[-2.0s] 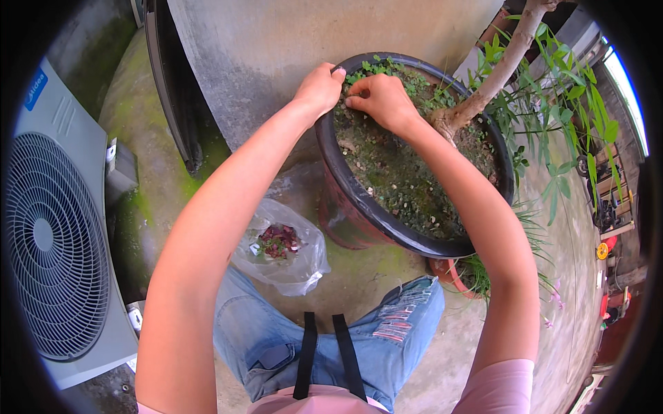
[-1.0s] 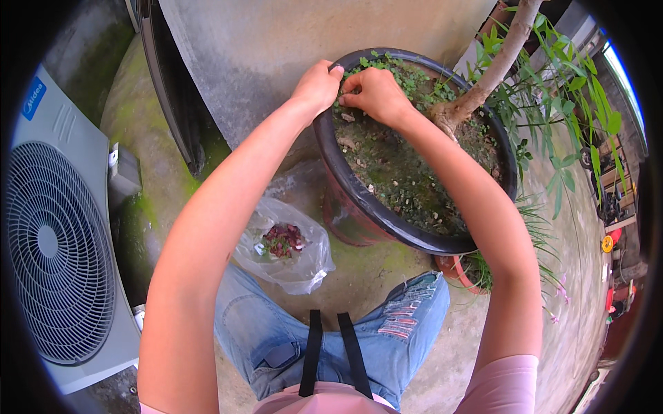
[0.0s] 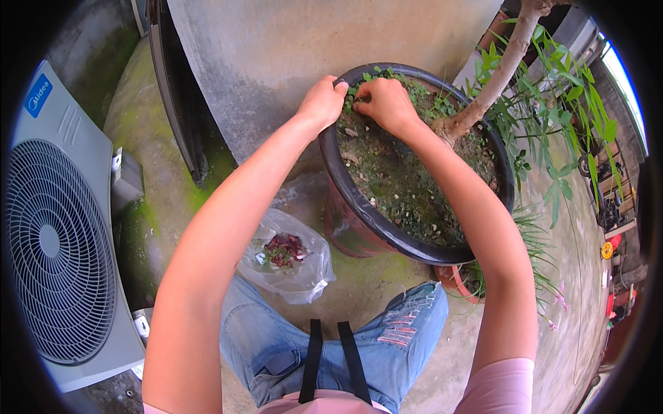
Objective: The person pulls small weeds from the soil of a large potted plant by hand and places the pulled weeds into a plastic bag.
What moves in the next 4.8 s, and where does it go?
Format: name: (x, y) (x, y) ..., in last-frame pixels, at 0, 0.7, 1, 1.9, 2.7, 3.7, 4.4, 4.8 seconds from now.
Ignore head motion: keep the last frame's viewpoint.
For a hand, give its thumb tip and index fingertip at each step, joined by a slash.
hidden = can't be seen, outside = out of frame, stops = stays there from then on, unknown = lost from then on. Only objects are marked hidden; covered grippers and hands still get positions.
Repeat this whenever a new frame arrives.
small green weed bunch: (352, 101) (371, 101) (365, 106) hidden hidden hidden hidden hidden
small green weed bunch: hidden hidden hidden hidden (360, 89) (352, 89) (375, 76) (352, 101)
right hand: (357, 108)/(363, 100) (377, 105)/(376, 94) (369, 111)/(370, 102) (290, 256)/(288, 249) (367, 99)/(369, 90) (350, 97)/(359, 94) (371, 84)/(380, 86) (356, 108)/(355, 96)

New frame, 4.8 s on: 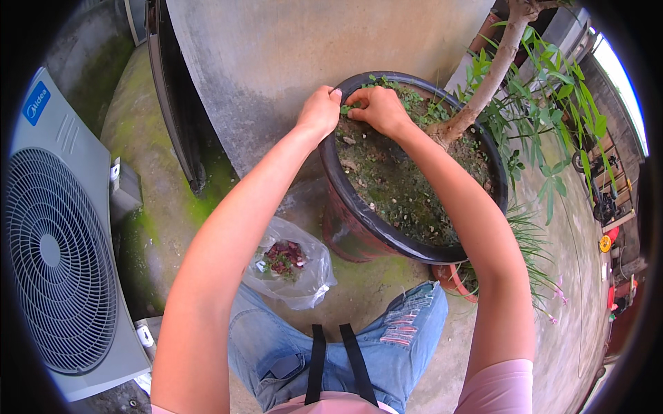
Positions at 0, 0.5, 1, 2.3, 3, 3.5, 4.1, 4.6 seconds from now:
small green weed bunch: (347, 109) (365, 97) (368, 83) (362, 107) hidden hidden hidden hidden
small green weed bunch: hidden hidden hidden hidden (394, 122) (399, 125) (388, 123) (399, 92)
right hand: (352, 115)/(350, 104) (368, 103)/(369, 94) (366, 95)/(368, 89) (363, 116)/(364, 114) (291, 269)/(290, 260) (413, 125)/(409, 116) (401, 127)/(403, 125) (405, 98)/(403, 96)

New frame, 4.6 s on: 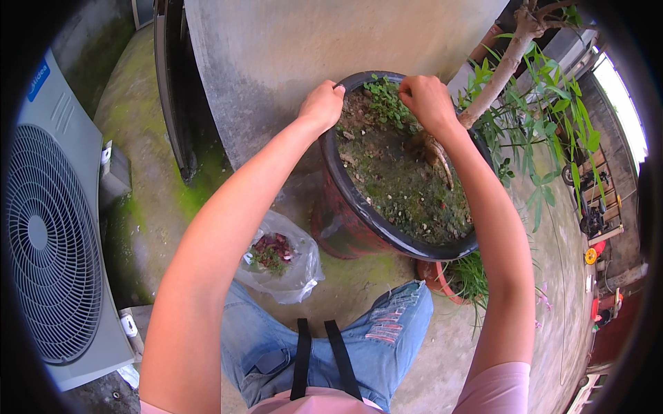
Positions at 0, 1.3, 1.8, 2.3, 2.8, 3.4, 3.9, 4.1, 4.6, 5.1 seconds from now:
small green weed bunch: (399, 93) (398, 89) (379, 111) (385, 95) (261, 259) hidden hidden hidden hidden hidden
small green weed bunch: hidden hidden hidden hidden (400, 110) (400, 110) (394, 110) (395, 111) (390, 107) (396, 88)
right hand: (405, 99)/(403, 97) (399, 95)/(408, 89) (380, 118)/(378, 108) (388, 107)/(385, 98) (274, 267)/(272, 263) (298, 271)/(285, 255) (399, 116)/(393, 109) (399, 118)/(398, 110) (398, 113)/(399, 109) (402, 92)/(400, 87)

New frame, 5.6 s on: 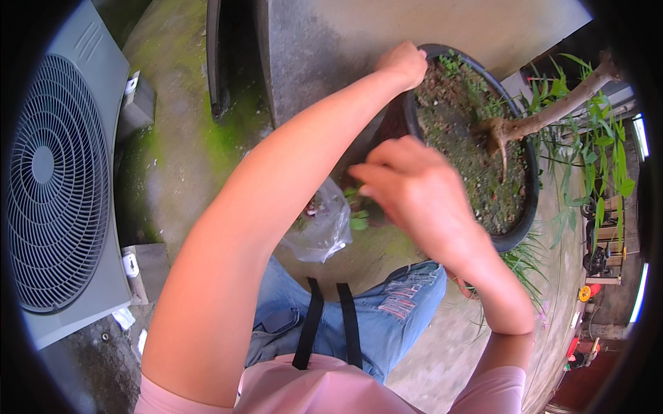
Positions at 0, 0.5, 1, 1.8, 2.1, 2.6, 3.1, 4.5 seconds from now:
small green weed bunch: (356, 209) (306, 227) stops
small green weed bunch: (450, 64) (450, 64) (450, 64) (445, 65) (443, 65) (442, 62) (441, 60) (439, 117)
right hand: (378, 185)/(375, 176) (327, 199)/(321, 192) (463, 84)/(458, 82) (446, 81)/(447, 75) (442, 76)/(444, 72) (442, 72)/(445, 73) (431, 66)/(441, 65) (427, 137)/(430, 122)

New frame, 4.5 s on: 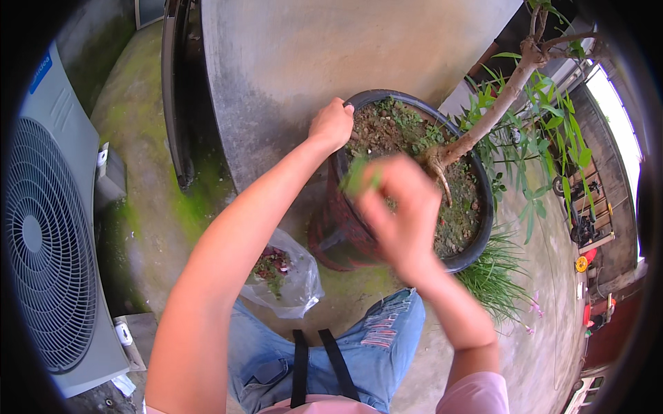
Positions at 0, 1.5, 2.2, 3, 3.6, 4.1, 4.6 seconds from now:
small green weed bunch: hidden (381, 111) (394, 104) (389, 104) (398, 106) (388, 102) (394, 104)
right hand: (360, 191)/(360, 178) (381, 117)/(379, 111) (401, 94)/(398, 97) (383, 107)/(394, 108) (397, 103)/(403, 105) (379, 106)/(394, 109) (391, 105)/(398, 105)

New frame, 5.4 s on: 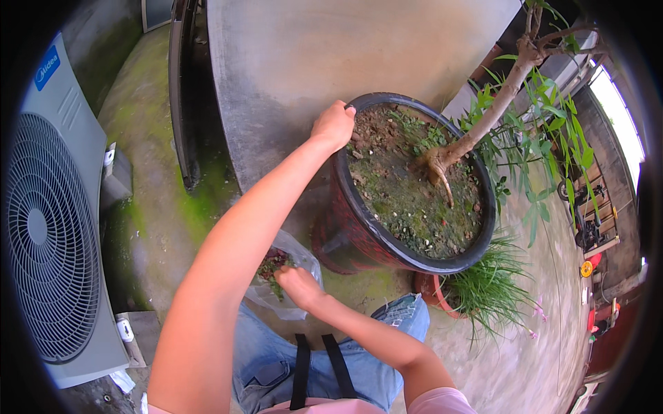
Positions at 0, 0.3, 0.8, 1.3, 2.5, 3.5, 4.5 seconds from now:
small green weed bunch: (427, 139) (427, 139) (427, 139) (413, 146) (395, 118) (432, 121) (415, 146)
left hand: (350, 109)/(344, 112) (351, 108)/(346, 111) (354, 117)/(343, 112) (354, 124)/(345, 117) stops
right hand: (289, 283)/(285, 281) (283, 278)/(276, 268) (502, 183)/(503, 171) (416, 150)/(411, 141) (400, 130)/(404, 126) (433, 120)/(440, 114) (432, 165)/(416, 148)

